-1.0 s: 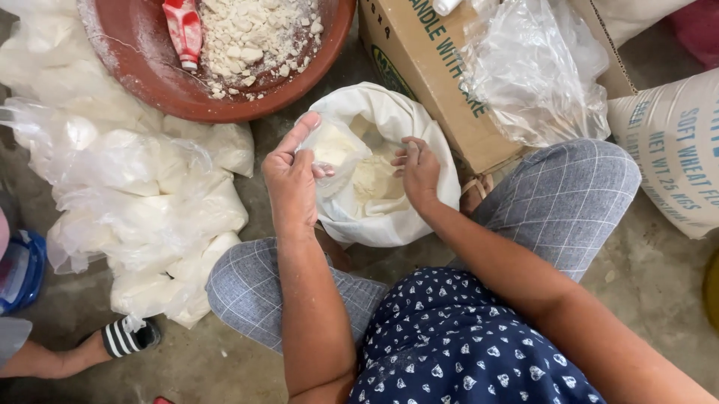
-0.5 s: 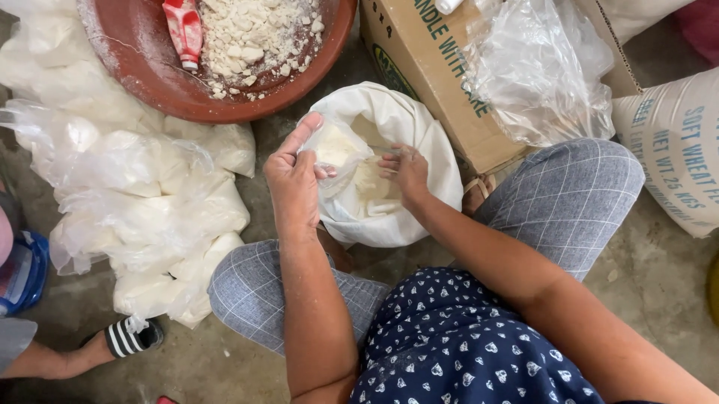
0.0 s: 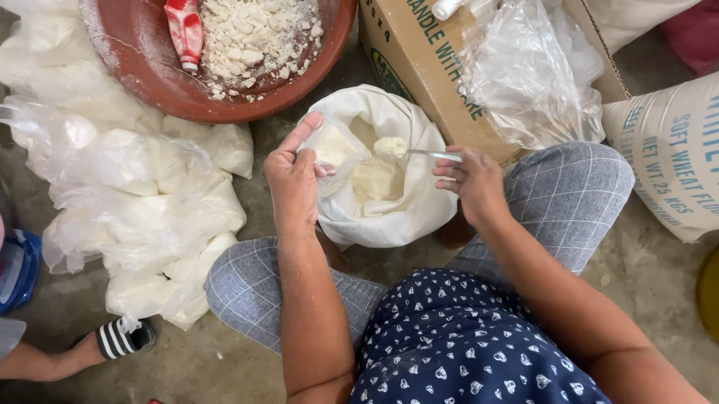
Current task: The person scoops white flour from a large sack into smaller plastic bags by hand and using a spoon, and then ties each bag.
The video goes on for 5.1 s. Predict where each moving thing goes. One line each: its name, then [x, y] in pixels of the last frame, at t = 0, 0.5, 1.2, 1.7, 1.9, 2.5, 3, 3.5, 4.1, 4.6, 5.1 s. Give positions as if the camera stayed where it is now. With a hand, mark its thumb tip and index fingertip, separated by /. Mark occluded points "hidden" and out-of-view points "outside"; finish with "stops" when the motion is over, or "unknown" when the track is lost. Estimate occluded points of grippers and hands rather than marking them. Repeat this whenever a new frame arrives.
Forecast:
metal spoon: [420, 151] [374, 142] [403, 147] [410, 150] [413, 152] [421, 155] [351, 152] [402, 151] [402, 154] [402, 156] [393, 137]
right hand: [467, 150]/[450, 147] [414, 142]/[395, 135] [436, 140]/[421, 141] [395, 150]/[385, 144] [398, 150]/[387, 142] [474, 155]/[454, 150] [386, 164]/[369, 152] [450, 143]/[431, 145] [391, 154]/[379, 154] [444, 152]/[430, 149] [448, 128]/[426, 128]

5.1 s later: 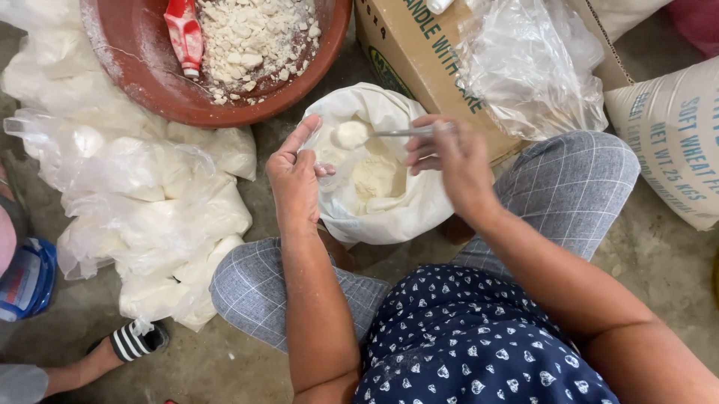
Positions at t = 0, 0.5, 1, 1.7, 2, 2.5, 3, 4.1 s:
metal spoon: [384, 134] [406, 132] [407, 143] [407, 154] [416, 132] [384, 132] hidden [404, 154]
right hand: [438, 122]/[416, 123] [451, 132]/[429, 133] [406, 152]/[395, 153] [452, 143]/[437, 144] [480, 120]/[457, 121] [427, 145]/[408, 135] [417, 167]/[421, 165] [452, 143]/[436, 146]

